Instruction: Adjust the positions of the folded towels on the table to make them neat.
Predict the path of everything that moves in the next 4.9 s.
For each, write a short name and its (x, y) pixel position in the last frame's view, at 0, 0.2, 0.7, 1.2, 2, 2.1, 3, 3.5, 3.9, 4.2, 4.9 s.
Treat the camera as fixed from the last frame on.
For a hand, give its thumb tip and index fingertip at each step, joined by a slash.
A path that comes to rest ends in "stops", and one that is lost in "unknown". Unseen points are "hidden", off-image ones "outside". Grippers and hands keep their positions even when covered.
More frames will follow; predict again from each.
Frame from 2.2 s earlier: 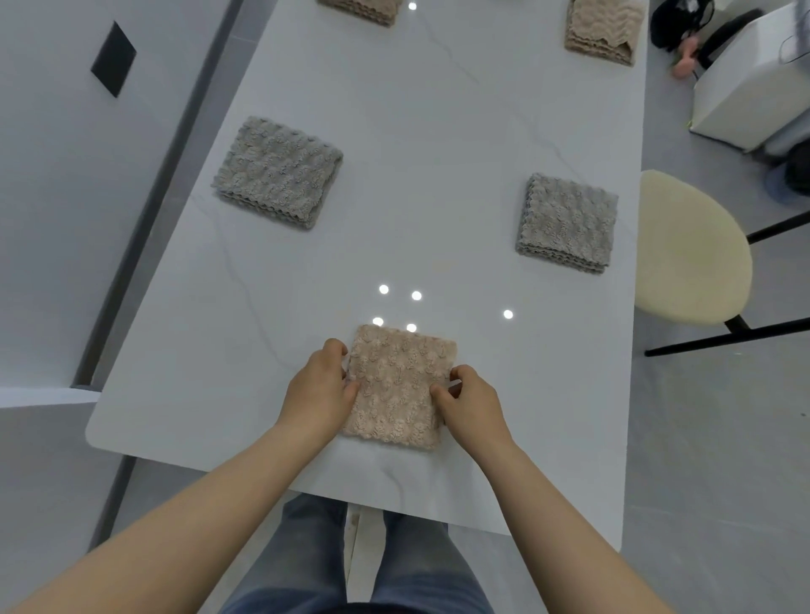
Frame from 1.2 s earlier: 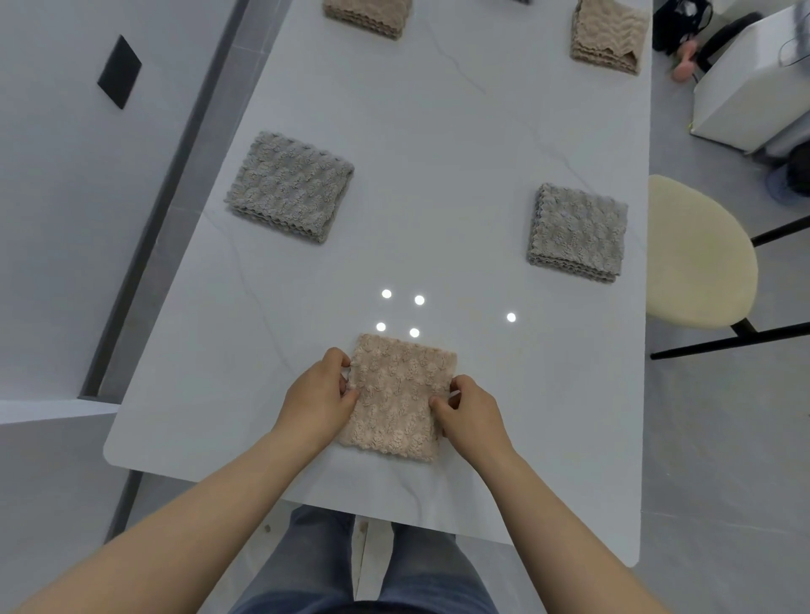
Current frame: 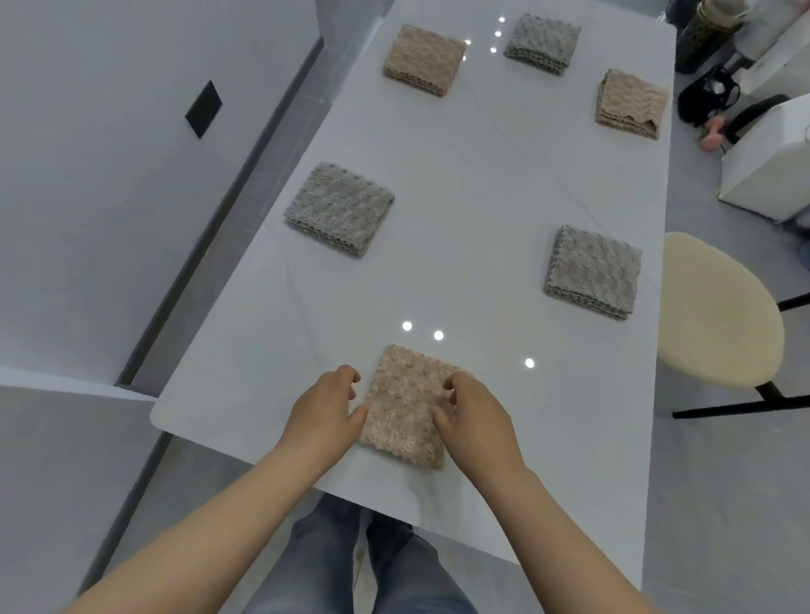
left hand: (368, 395)/(361, 370) (349, 400)/(342, 374) (209, 370)/(214, 342) (131, 328)/(143, 314) (231, 233)/(247, 221) (241, 221)/(257, 211) (287, 184)/(304, 185) (325, 143)/(343, 151) (332, 150)/(355, 153) (328, 166)/(365, 171) (335, 163)/(372, 165)
right hand: (442, 398)/(445, 381) (412, 396)/(414, 377) (269, 370)/(282, 346) (198, 338)/(220, 319) (268, 265)/(290, 260) (276, 255)/(299, 254) (297, 231)/(319, 241) (312, 204)/(321, 213) (308, 208)/(328, 228) (300, 198)/(349, 219) (316, 195)/(368, 213)

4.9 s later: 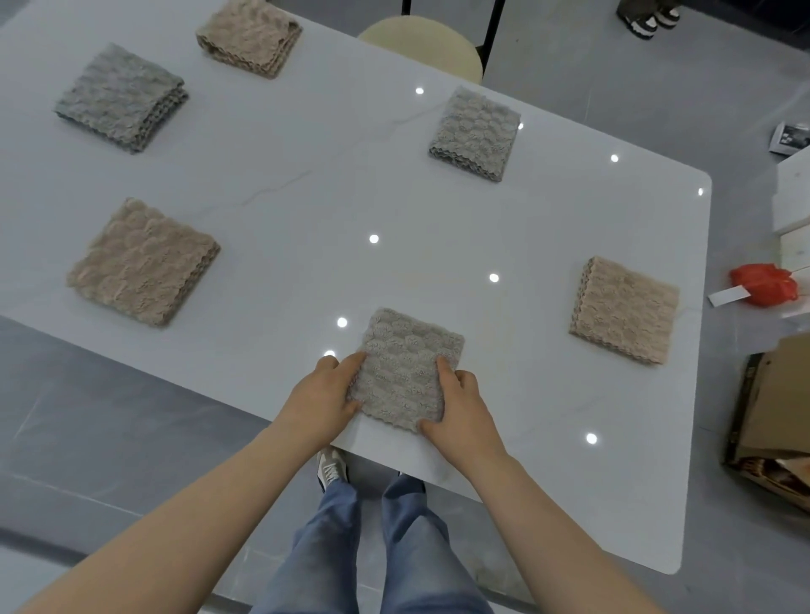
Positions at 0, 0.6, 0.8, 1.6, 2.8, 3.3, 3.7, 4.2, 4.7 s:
folded gray towel: (405, 370) (403, 360) (402, 358) (401, 352) (403, 352) (396, 350) stops
left hand: (362, 391)/(363, 342) (359, 381)/(362, 333) (357, 381)/(360, 333) (360, 379)/(375, 332) (364, 391)/(373, 357) (300, 405)/(298, 373) (124, 400)/(132, 367) (59, 330)/(78, 305) (57, 256)/(81, 240)
right hand: (418, 413)/(442, 347) (415, 402)/(438, 339) (413, 402)/(434, 339) (409, 396)/(431, 335) (423, 397)/(437, 343) (358, 385)/(353, 359) (183, 387)/(193, 354) (131, 324)/(150, 306) (132, 271)/(143, 274)

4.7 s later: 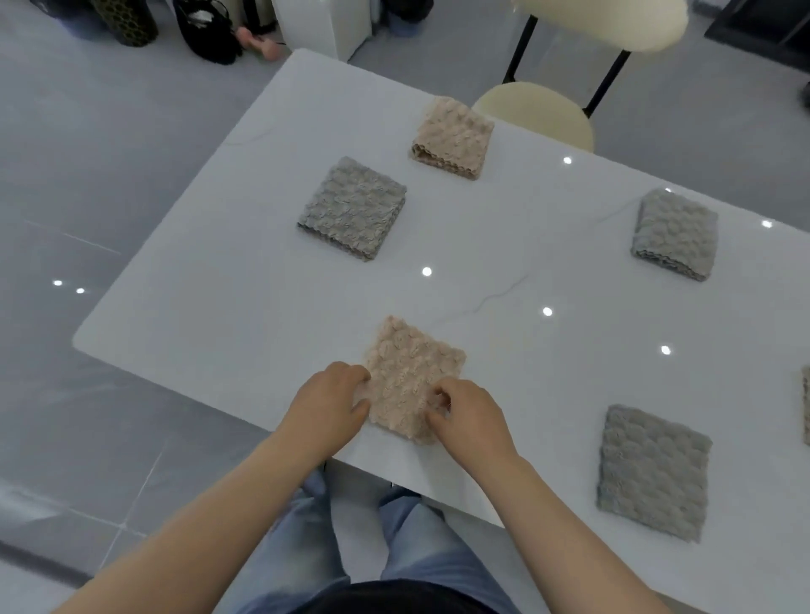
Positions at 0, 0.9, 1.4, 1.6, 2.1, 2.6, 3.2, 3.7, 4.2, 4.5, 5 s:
folded beige towel: (411, 377) (407, 378) (410, 376) (412, 377) (416, 384) (401, 377) (397, 375) stops
left hand: (366, 390)/(371, 368) (373, 391)/(389, 335) (383, 394)/(392, 335) (386, 395)/(396, 337) (387, 400)/(399, 340) (371, 392)/(382, 334) (368, 389)/(379, 331) (359, 384)/(374, 346) (343, 423)/(355, 384) (327, 416)/(335, 376) (342, 410)/(363, 365)
right hand: (435, 405)/(432, 403) (413, 415)/(444, 363) (423, 409)/(448, 357) (424, 410)/(449, 358) (428, 418)/(454, 367) (410, 411)/(437, 360) (407, 409)/(433, 359) (413, 408)/(421, 378) (402, 434)/(406, 402) (402, 418)/(407, 399) (400, 427)/(419, 374)

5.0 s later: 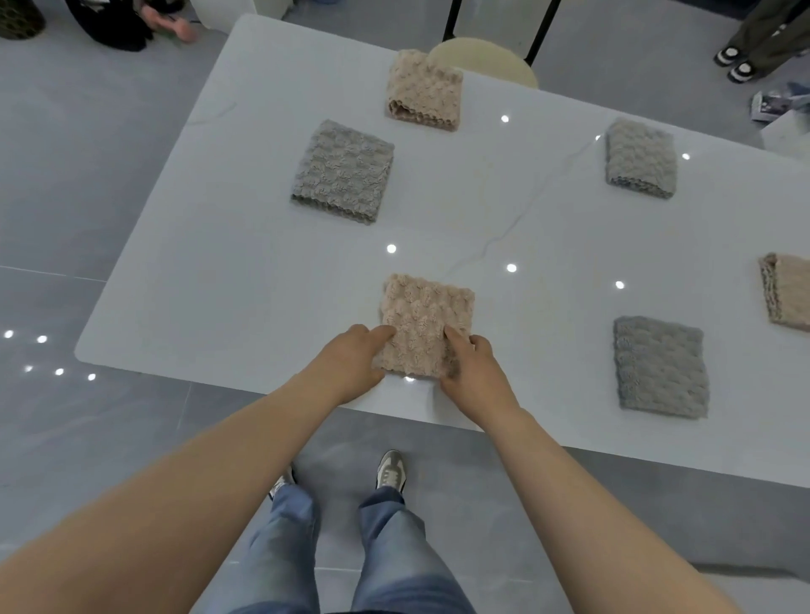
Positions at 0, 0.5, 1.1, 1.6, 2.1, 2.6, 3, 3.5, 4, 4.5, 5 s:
left hand: (385, 366)/(394, 321) (382, 365)/(385, 325) (278, 352)/(288, 317) (194, 289)/(212, 257) (148, 238)/(169, 222) (23, 208)/(72, 197) (78, 170)/(112, 170) (142, 151)/(181, 152) (163, 87)/(200, 100) (241, 86)/(264, 96) (306, 105)/(333, 111)
right hand: (443, 371)/(448, 320) (442, 374)/(445, 324) (342, 359)/(348, 323) (270, 308)/(284, 276) (227, 271)/(239, 254) (102, 266)/(134, 254) (146, 239)/(177, 232) (184, 220)/(215, 219) (164, 166)/(198, 179) (227, 161)/(258, 178) (276, 161)/(314, 178)

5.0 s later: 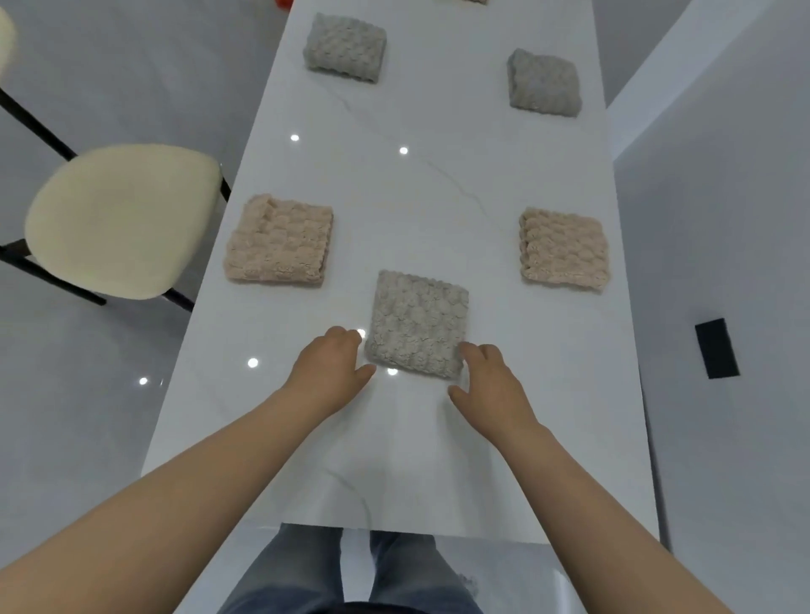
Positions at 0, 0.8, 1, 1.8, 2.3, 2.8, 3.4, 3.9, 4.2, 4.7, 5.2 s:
folded gray towel: (418, 324) (417, 325) (414, 337) (412, 410) (411, 422) (412, 424) (414, 430) (411, 423) stops
left hand: (374, 360)/(359, 334) (375, 342)/(356, 353) (371, 355)/(355, 366) (369, 415)/(347, 447) (366, 425)/(348, 457) (372, 407)/(365, 407) (372, 415)/(369, 414) (361, 415)/(353, 411) (314, 455)/(305, 442) outside outside
right hand: (455, 383)/(460, 343) (436, 361)/(440, 320) (436, 372)/(437, 332) (438, 450)/(435, 403) (437, 461)/(434, 412) (443, 445)/(449, 392) (446, 453)/(450, 403) (441, 436)/(430, 406) (388, 437)/(372, 411) (233, 579)/(213, 550) outside/(77, 611)

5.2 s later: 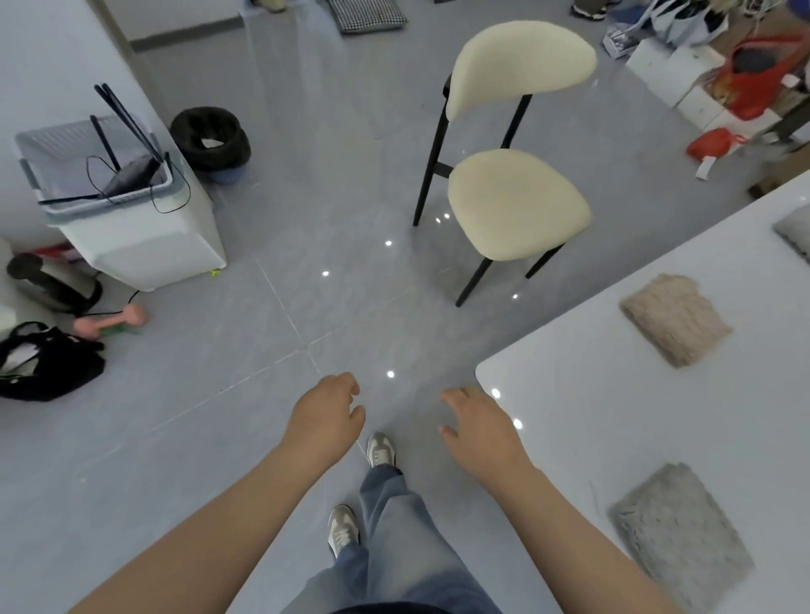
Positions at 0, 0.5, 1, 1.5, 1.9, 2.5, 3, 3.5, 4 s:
left hand: (359, 397)/(357, 384) (360, 275)/(357, 267) (371, 190)/(373, 186) (477, 181)/(482, 181) (547, 179)/(551, 181) (616, 205)/(620, 211) (675, 268)/(678, 277) (716, 289)/(719, 298) (688, 290)/(704, 303)
right hand: (444, 418)/(443, 394) (438, 306)/(433, 287) (426, 240)/(434, 227) (505, 239)/(521, 234) (563, 240)/(576, 238) (603, 255)/(618, 265) (650, 306)/(668, 323) (678, 310)/(697, 333) (666, 298)/(702, 337)

